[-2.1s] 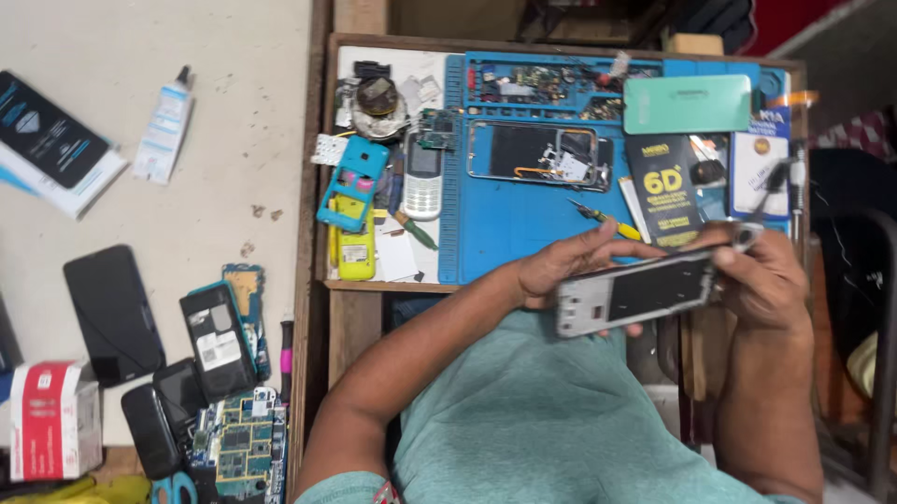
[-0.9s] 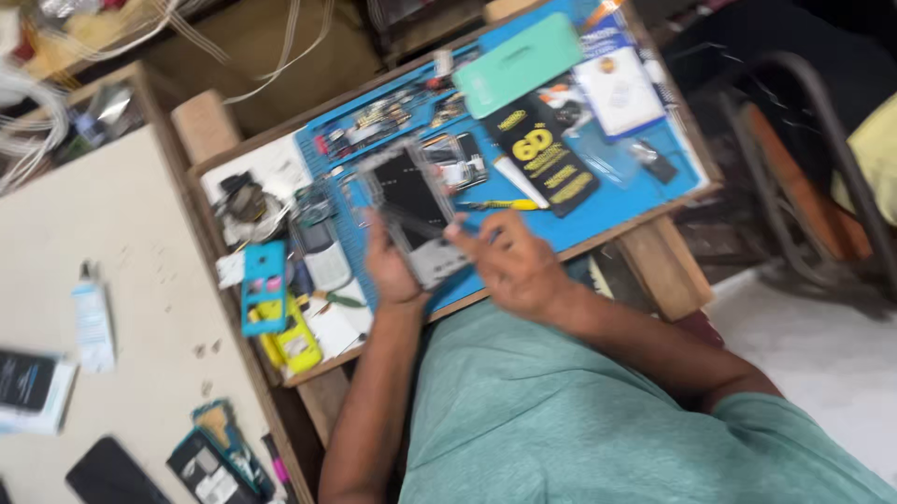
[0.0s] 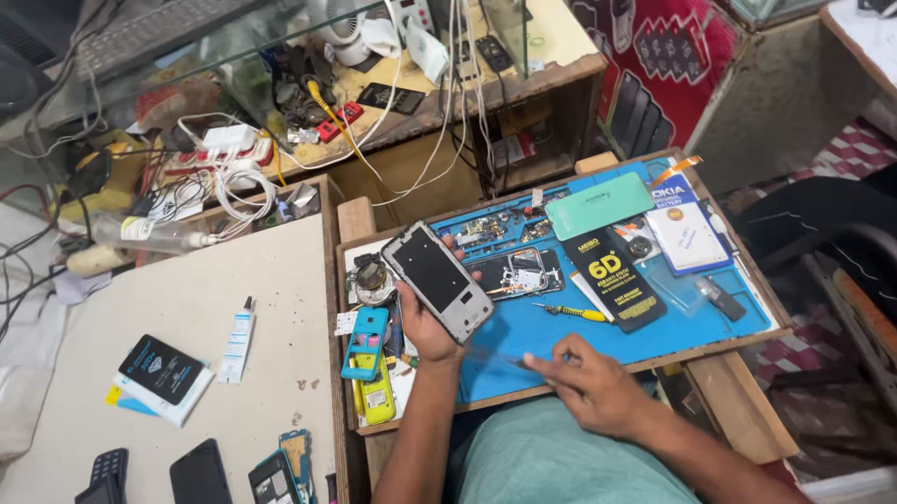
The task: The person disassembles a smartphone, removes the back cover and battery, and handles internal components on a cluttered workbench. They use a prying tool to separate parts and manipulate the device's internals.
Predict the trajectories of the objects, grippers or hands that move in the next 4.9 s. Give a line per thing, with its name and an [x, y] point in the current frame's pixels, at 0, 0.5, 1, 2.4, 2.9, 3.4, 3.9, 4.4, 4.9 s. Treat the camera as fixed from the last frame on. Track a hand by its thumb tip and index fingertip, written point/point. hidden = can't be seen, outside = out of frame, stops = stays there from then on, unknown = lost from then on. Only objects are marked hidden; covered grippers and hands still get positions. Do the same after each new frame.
smartphone midframe: [437, 281] [481, 286] [418, 273] [472, 297] [522, 294] [556, 270] [558, 274] [537, 287] [541, 279]
white-handled prying blade: [507, 360] [502, 301] [519, 320] [529, 334] hidden hidden hidden hidden hidden
left hand: [395, 283]/[425, 240] [442, 280]/[477, 241] [375, 276]/[406, 232] [449, 289]/[448, 259] [533, 318]/[503, 270] [539, 296]/[534, 289] [518, 284]/[510, 272] [528, 295]/[514, 267] [532, 301]/[518, 273]
right hand: [553, 387]/[524, 368] [525, 330]/[507, 302] [554, 358]/[527, 327] [539, 324]/[527, 298] [544, 358]/[539, 301] [599, 311]/[552, 302] [614, 298]/[548, 305] [588, 310]/[560, 306] [584, 298]/[576, 285]

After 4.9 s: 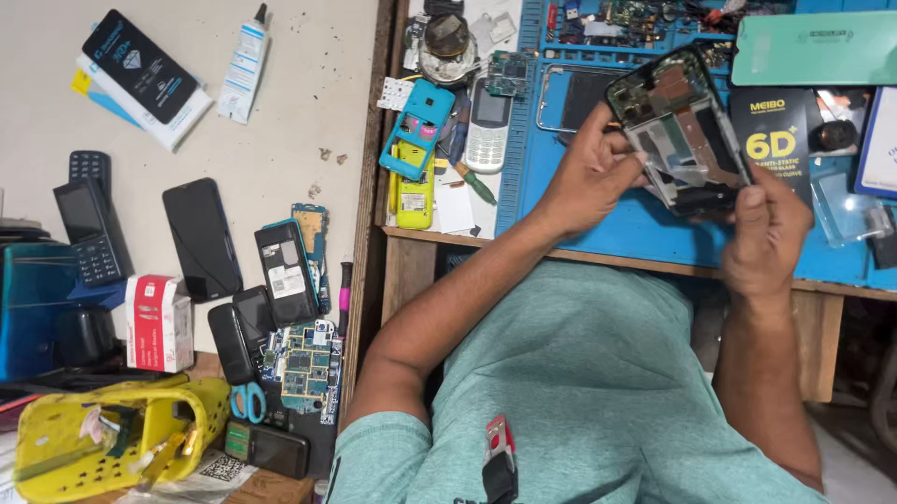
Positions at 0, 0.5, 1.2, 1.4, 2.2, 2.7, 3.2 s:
smartphone midframe: [678, 133] [675, 133] [665, 127] [665, 125] [677, 139] [654, 131] [664, 135]
left hand: [643, 157]/[643, 109] [645, 156]/[639, 103] [643, 142]/[627, 102] [654, 149]/[627, 102] [653, 155]/[642, 110] [633, 146]/[616, 94] [236, 105]/[170, 85]
right hand: [747, 189]/[725, 159] [681, 194]/[692, 180] [654, 199]/[660, 185] [657, 193]/[654, 191] [704, 176]/[722, 155] [655, 191]/[669, 184] [668, 185]/[671, 184]

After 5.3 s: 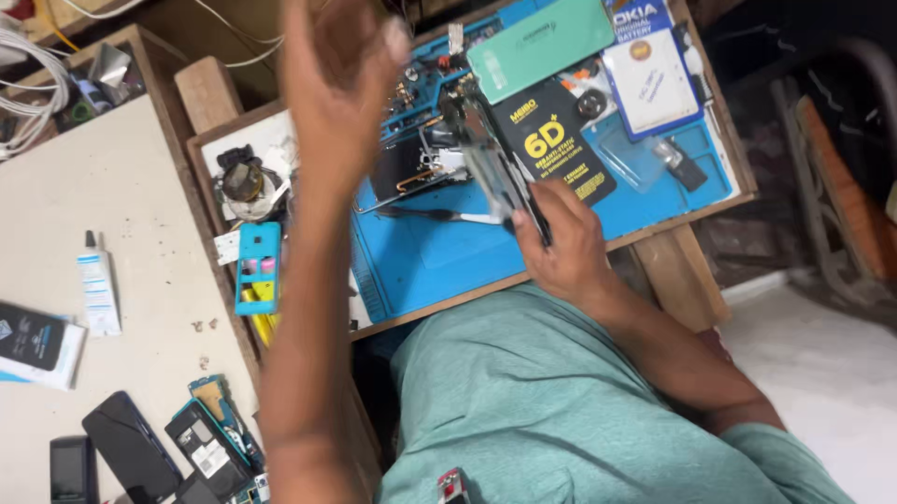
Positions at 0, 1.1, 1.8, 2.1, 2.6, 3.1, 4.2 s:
smartphone midframe: [493, 157] [326, 205] [346, 201] [342, 227] [329, 206] [361, 196] [322, 194]
replacement screen with green film: [541, 43] [467, 71] [431, 183] [434, 226] [424, 267] [591, 139] [562, 117]
left hand: [383, 19]/outside [338, 203]/[347, 151] [419, 237]/[360, 141] [404, 299]/[386, 167] [370, 295]/[398, 186] [278, 205]/[343, 143] [250, 208]/[298, 142]
right hand: [520, 217]/[523, 196] [529, 103]/[494, 36] [451, 269]/[432, 174] [463, 263]/[446, 223] [472, 233]/[406, 283] [538, 267]/[524, 156] [588, 106]/[572, 119]

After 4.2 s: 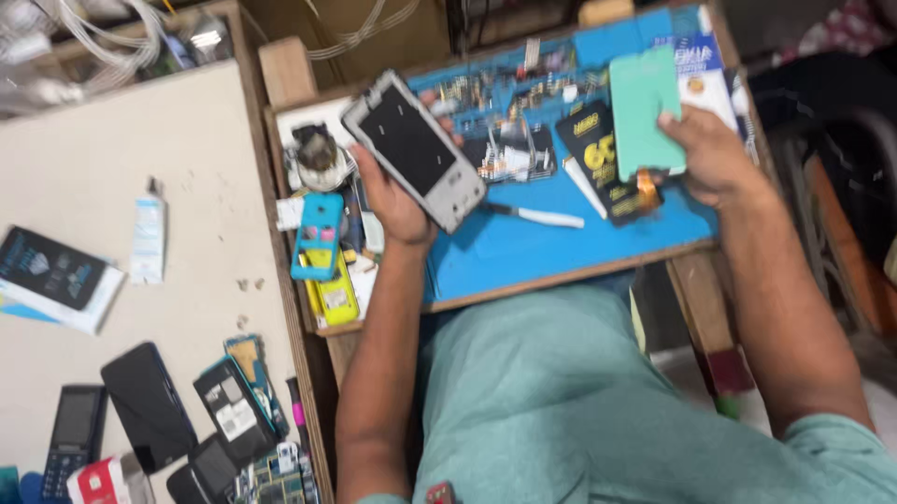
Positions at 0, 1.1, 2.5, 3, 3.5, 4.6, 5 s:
smartphone midframe: [415, 150] [514, 156] [635, 157] [634, 158] [611, 150] [624, 132] [607, 147]
replacement screen with green film: [646, 112] [646, 75] stops
left hand: [349, 151]/[402, 98] [535, 184]/[508, 115] [544, 205]/[547, 196] [532, 197]/[569, 165] [540, 209]/[563, 171] [533, 225]/[553, 215] [547, 216]/[582, 203]
right hand: [658, 114]/[637, 125] [516, 223]/[526, 147] [575, 241]/[568, 126] [612, 239]/[572, 135] [612, 224]/[565, 128] [596, 206]/[580, 119] [587, 221]/[562, 133]

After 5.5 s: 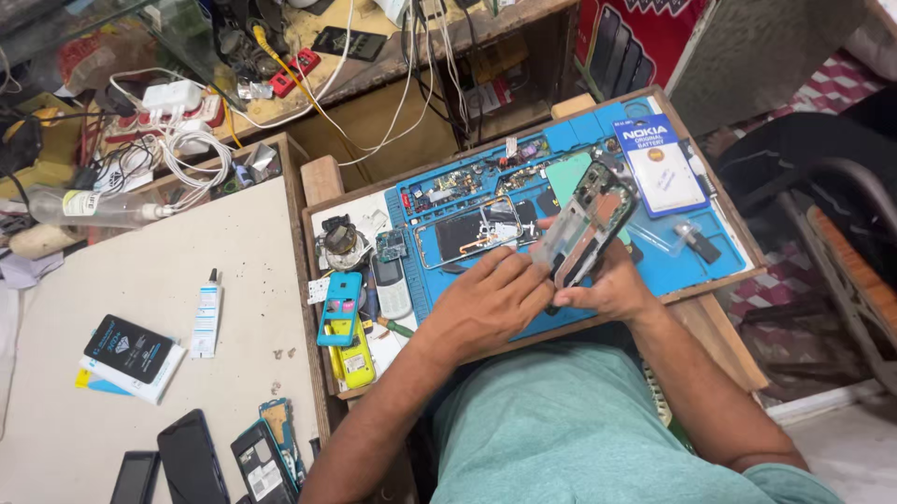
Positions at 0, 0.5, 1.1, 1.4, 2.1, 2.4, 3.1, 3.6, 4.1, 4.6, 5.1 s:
smartphone midframe: [584, 227] [557, 220] [448, 235] [456, 238] [463, 241] [464, 243] [472, 240] [470, 247] [466, 246] [493, 253] [491, 253]
replacement screen with green film: [568, 178] [568, 178] [568, 178] [592, 203] [614, 199] [633, 178] [606, 191] [645, 183] [663, 175] [630, 155] [636, 192]
black 6D tempered glass pack: hidden [556, 209] [556, 209] [556, 209] [578, 240] [580, 207] [544, 202] [550, 220] stops
left hand: [532, 305]/[543, 283] [512, 271]/[505, 249] [392, 242]/[457, 203] [396, 235]/[465, 201] [411, 230]/[480, 205] [409, 233]/[477, 204] [417, 232]/[476, 202] [415, 230]/[470, 204] [413, 232]/[467, 208] [455, 262]/[481, 210] [462, 274]/[468, 206]
right hand: [562, 303]/[553, 222] [537, 293]/[565, 205] [551, 260]/[575, 213] [608, 221]/[631, 183] [639, 212]/[636, 199] [662, 183]/[633, 171] [601, 192]/[606, 172] [651, 167]/[640, 159] [685, 151]/[652, 156] [686, 139]/[618, 126] [622, 240]/[651, 171]

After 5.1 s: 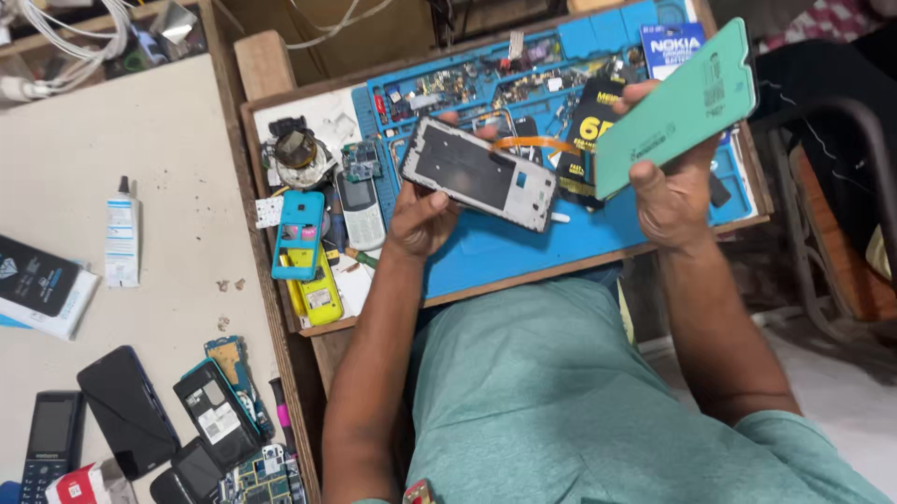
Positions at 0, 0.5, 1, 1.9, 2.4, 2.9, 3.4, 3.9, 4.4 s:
smartphone midframe: [479, 175] [477, 171] [499, 182] [498, 194] [517, 188] [505, 203] [495, 182] stops
replacement screen with green film: [676, 112] [674, 158] [533, 169] [502, 188] hidden hidden hidden hidden hidden
left hand: [447, 200]/[453, 113] [447, 200]/[445, 115] [503, 229]/[487, 143] [500, 224]/[483, 142] [480, 173]/[469, 159] [480, 234]/[508, 139] [494, 234]/[494, 133] [492, 236]/[492, 130] [503, 237]/[499, 134]
right hand: [640, 170]/[683, 87] [626, 241]/[711, 122] [536, 253]/[545, 150] [509, 250]/[503, 168] [552, 178]/[525, 169] [552, 172]/[536, 189] [518, 201]/[523, 187] [511, 203]/[533, 173] [507, 202]/[506, 173]

